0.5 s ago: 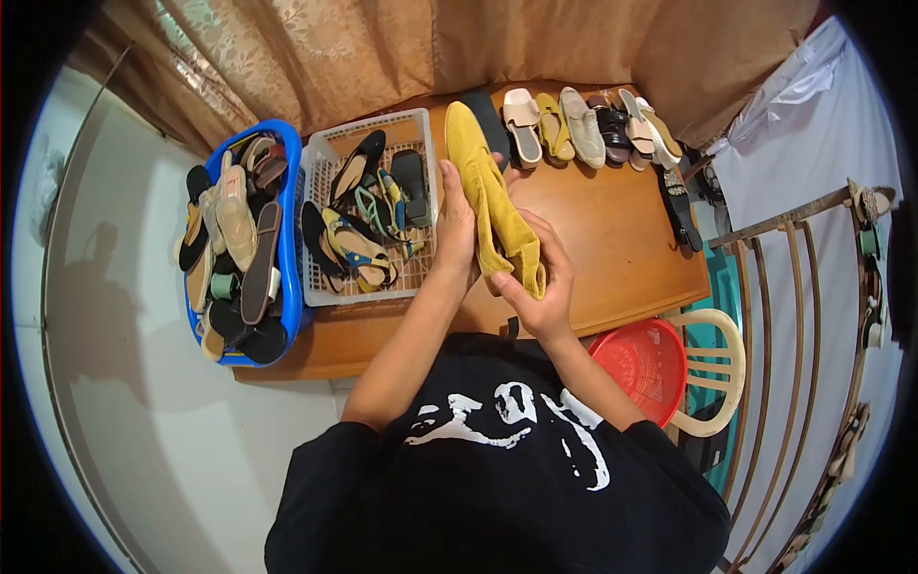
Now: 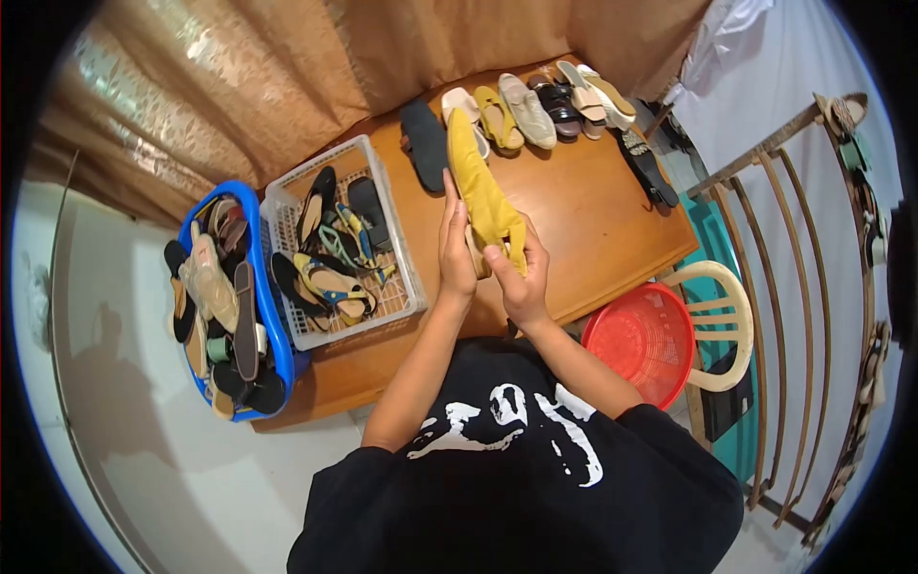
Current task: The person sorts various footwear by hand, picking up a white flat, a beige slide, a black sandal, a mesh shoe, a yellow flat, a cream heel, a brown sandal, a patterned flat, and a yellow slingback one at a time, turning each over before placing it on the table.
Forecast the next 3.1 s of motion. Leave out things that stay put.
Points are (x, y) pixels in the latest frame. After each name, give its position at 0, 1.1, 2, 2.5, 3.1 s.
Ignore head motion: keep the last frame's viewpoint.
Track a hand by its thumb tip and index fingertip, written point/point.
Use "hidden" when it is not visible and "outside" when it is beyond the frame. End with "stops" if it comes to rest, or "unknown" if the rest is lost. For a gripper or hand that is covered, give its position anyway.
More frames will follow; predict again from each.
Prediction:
yellow slingback shoe: (485, 194) (605, 213) (624, 179) stops
left hand: (454, 202)/(462, 172) (587, 184)/(584, 183) (614, 161)/(598, 145) (607, 174)/(587, 149) (524, 249)/(524, 233)
right hand: (492, 250)/(489, 219) (627, 243)/(628, 238) (641, 206)/(645, 208) (647, 211)/(658, 215) (608, 206)/(624, 185)

